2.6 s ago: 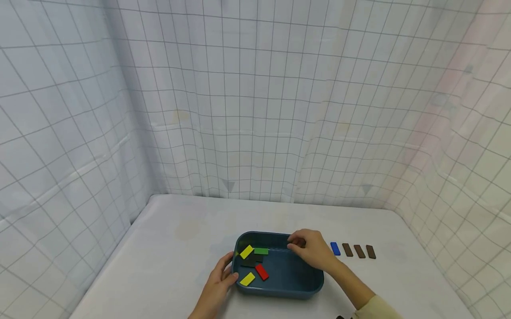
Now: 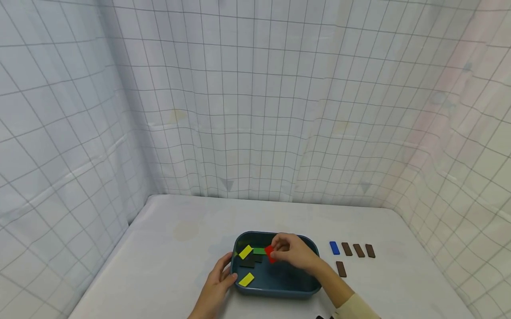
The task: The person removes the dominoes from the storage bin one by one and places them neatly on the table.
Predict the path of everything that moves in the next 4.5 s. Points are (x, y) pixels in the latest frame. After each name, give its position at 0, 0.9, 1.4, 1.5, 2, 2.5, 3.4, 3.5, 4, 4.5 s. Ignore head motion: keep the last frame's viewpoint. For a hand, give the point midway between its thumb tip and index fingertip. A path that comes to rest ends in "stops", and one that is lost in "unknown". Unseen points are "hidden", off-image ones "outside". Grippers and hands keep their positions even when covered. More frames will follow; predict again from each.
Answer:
red domino: (271, 254) (308, 250) (332, 256) (337, 257) (354, 263) (357, 269) stops
right hand: (263, 251) (299, 246) (324, 251) (329, 252) (345, 259) (348, 266) (349, 269) (349, 268) (340, 260) (313, 247)

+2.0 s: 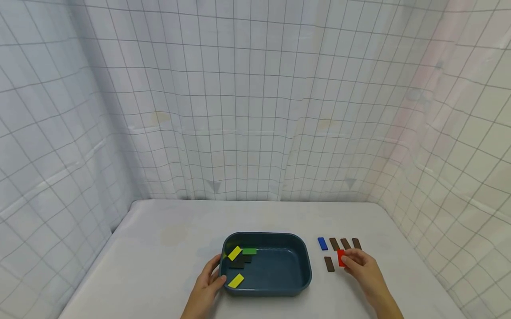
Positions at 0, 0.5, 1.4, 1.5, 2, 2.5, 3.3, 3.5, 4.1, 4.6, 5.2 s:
yellow domino: (236, 281) (236, 281) (236, 281) (236, 281) (236, 281) (236, 281) (236, 281) (236, 281) (239, 278) (239, 267) (246, 246)
right hand: (333, 255) (336, 261) (337, 264) (337, 263) (328, 255) (302, 245) (249, 247) (235, 256) (229, 279) (229, 270) (236, 250)

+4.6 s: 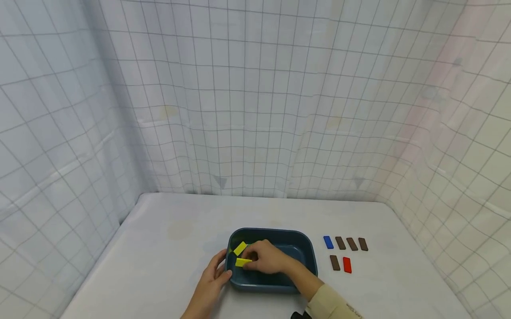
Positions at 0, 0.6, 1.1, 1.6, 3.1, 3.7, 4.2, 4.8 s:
yellow domino: (244, 262) (252, 242) (267, 236) (299, 237) (359, 265) stops
right hand: (234, 266) (242, 245) (257, 235) (288, 239) (349, 263) (349, 263) (344, 248) (291, 232)

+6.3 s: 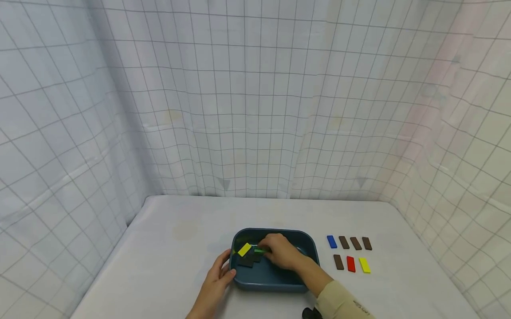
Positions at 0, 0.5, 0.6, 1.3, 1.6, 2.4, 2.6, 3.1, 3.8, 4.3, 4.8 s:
green domino: (259, 250) (259, 248) (260, 247) (275, 238) (287, 237) (315, 239) (324, 240) (346, 246) (372, 259) (378, 264) (376, 266)
right hand: (252, 250) (253, 250) (253, 249) (267, 239) (279, 238) (306, 240) (316, 241) (338, 248) (363, 258) (368, 264) (367, 264)

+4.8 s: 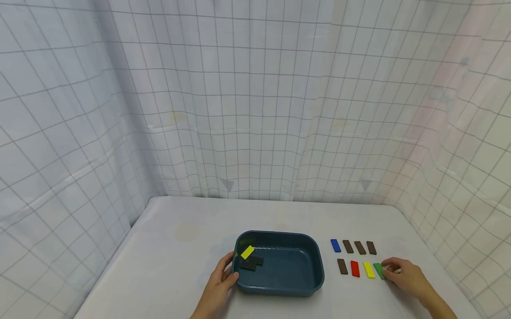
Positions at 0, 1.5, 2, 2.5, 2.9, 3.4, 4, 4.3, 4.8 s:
black domino: (256, 261) (256, 261) (256, 261) (256, 261) (256, 261) (256, 258) (258, 252) (263, 245) (270, 241)
right hand: (372, 268) (326, 246) (303, 240) (272, 244) (259, 248) (250, 259) (254, 255) (259, 249) (264, 246)

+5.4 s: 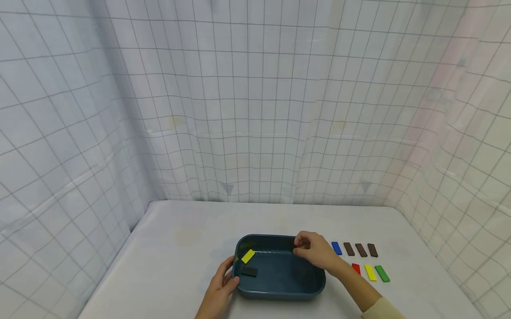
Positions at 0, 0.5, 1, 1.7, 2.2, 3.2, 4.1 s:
black domino: (291, 244) (317, 248) (337, 263) (350, 290) stops
right hand: (286, 249) (311, 252) (331, 268) (345, 295) (346, 288) (307, 256) (250, 255)

